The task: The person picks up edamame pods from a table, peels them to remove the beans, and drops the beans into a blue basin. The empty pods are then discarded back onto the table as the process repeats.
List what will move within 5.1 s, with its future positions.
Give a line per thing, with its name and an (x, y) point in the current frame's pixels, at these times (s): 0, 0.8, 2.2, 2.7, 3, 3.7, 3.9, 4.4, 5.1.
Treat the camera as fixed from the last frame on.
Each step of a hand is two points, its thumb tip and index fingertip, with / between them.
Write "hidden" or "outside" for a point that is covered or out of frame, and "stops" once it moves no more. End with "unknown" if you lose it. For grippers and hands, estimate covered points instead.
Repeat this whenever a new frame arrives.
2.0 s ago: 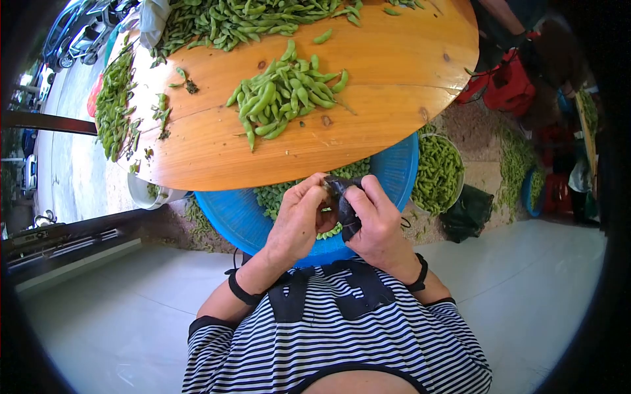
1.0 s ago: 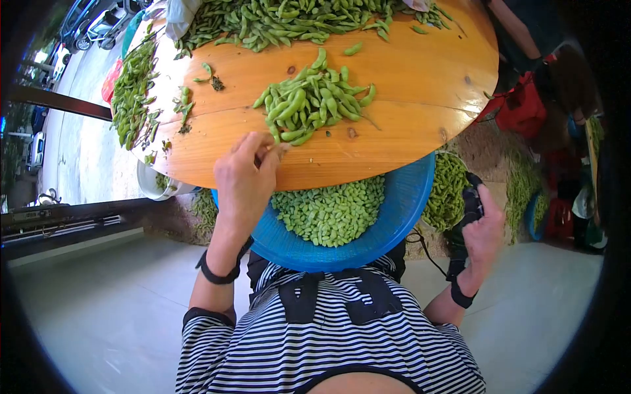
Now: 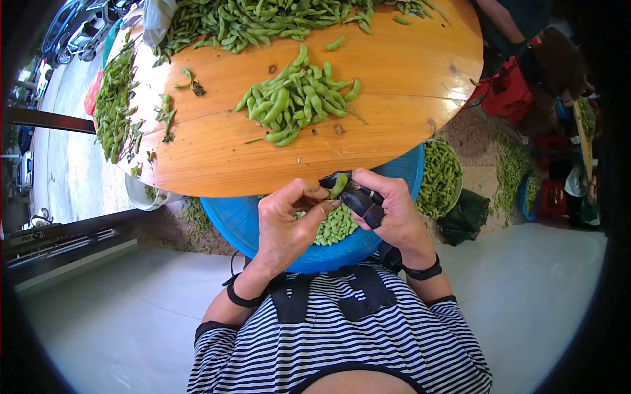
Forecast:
green edamame pod: (338, 185) (345, 200) (334, 195) (345, 198) (391, 191) hidden hidden hidden hidden
left hand: (330, 203)/(323, 196) (338, 216)/(326, 211) (337, 194)/(354, 181) (337, 204)/(351, 209) (340, 214)/(353, 207) (458, 338)/(502, 360) (444, 324)/(482, 350) (408, 329)/(461, 347) (277, 319)/(343, 345)
right hand: (350, 210)/(342, 191) (359, 213)/(353, 200) (350, 222)/(348, 194) (361, 211)/(361, 196) (403, 211)/(404, 195) (463, 200)/(462, 170) (462, 192)/(459, 166) (457, 193)/(453, 165) (462, 200)/(457, 167)

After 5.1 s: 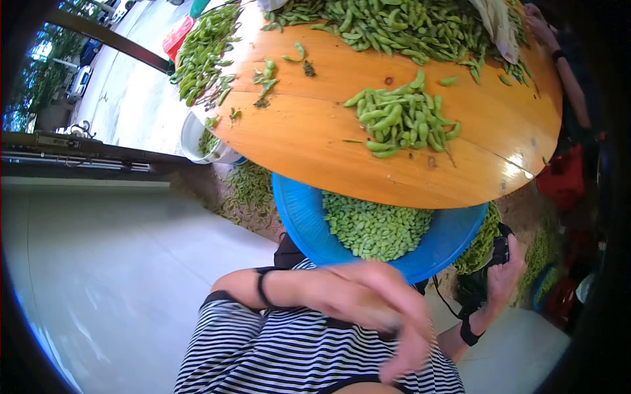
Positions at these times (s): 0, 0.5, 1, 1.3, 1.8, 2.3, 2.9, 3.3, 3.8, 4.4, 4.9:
green edamame pod: (390, 118) (390, 118) (390, 118) (390, 114) (442, 197) (441, 198) (437, 210) (425, 251) (428, 216) (423, 194) (434, 207)
left hand: (393, 324)/(410, 358) (55, 171)/(76, 137) (363, 117)/(367, 109) (383, 136)/(382, 121) (431, 205)/(431, 204) (425, 202)/(418, 200) (430, 207)/(423, 190) (432, 234)/(428, 230) (422, 217)/(425, 209) (423, 205)/(442, 191) (424, 205)/(434, 203)
right hand: (500, 265)/(507, 233) (509, 251)/(513, 225) (509, 265)/(514, 240) (511, 255)/(516, 232) (448, 227)/(446, 207) (448, 224)/(441, 214) (437, 236)/(440, 217) (435, 266)/(434, 247) (437, 247)/(439, 224) (415, 228)/(439, 199) (442, 233)/(441, 222)

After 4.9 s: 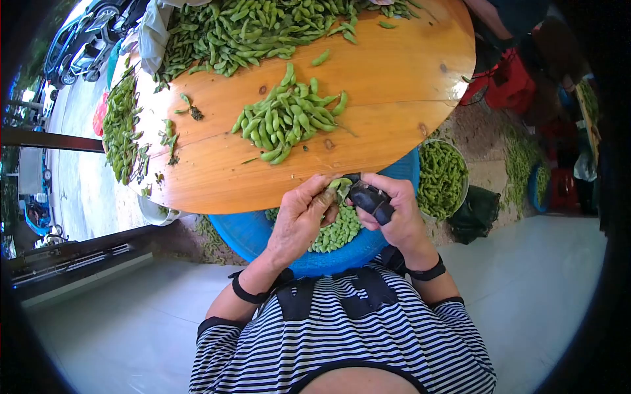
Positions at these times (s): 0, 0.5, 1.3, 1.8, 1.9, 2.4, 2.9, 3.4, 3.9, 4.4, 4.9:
green edamame pod: (340, 186) (339, 199) hidden hidden hidden hidden hidden hidden hidden hidden hidden
green edamame pod: (272, 154) (272, 154) (292, 173) (344, 197) (345, 198) (344, 198) (416, 193) hidden hidden hidden hidden
green edamame pod: hidden hidden hidden hidden hidden hidden hidden (315, 158) (354, 194) (361, 205) (350, 200)
left hand: (329, 189)/(343, 181) (327, 202)/(341, 182) (286, 181)/(282, 172) (337, 209)/(329, 204) (337, 209)/(329, 203) (338, 208)/(335, 188) (320, 210)/(335, 183) (305, 170)/(305, 157) (348, 206)/(343, 198) (352, 214)/(346, 212) (346, 204)/(345, 219)
right hand: (358, 207)/(351, 197) (356, 213)/(352, 205) (380, 208)/(374, 183) (356, 213)/(349, 199) (359, 216)/(350, 207) (360, 221)/(359, 205) (428, 209)/(428, 195) (407, 207)/(405, 183) (366, 213)/(363, 198) (373, 226)/(368, 207) (365, 215)/(364, 200)

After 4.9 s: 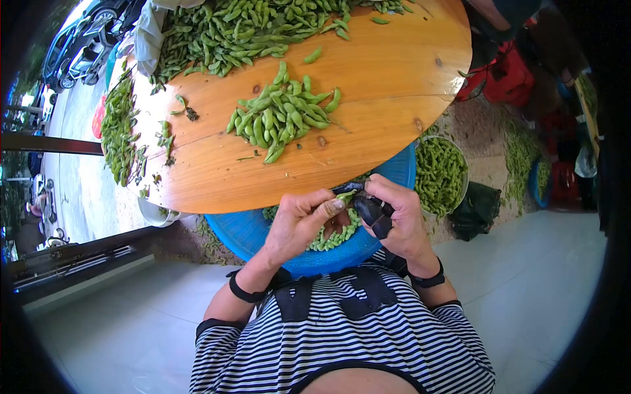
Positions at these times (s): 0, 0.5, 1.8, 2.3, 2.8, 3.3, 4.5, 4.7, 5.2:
green edamame pod: hidden hidden (347, 183) (349, 180) (347, 184) (352, 197) (335, 196) (323, 194) (336, 192)
left hand: (340, 201)/(340, 217) (328, 202)/(344, 203) (329, 195)/(327, 190) (339, 191)/(338, 186) (334, 191)/(330, 190) (343, 205)/(347, 205) (333, 201)/(344, 191) (319, 200)/(334, 189) (323, 202)/(341, 182)
right hand: (360, 213)/(359, 196) (353, 210)/(354, 194) (360, 207)/(351, 191) (361, 203)/(359, 180) (361, 208)/(350, 197) (366, 219)/(358, 201) (349, 223)/(347, 196) (332, 224)/(333, 196) (347, 217)/(352, 191)

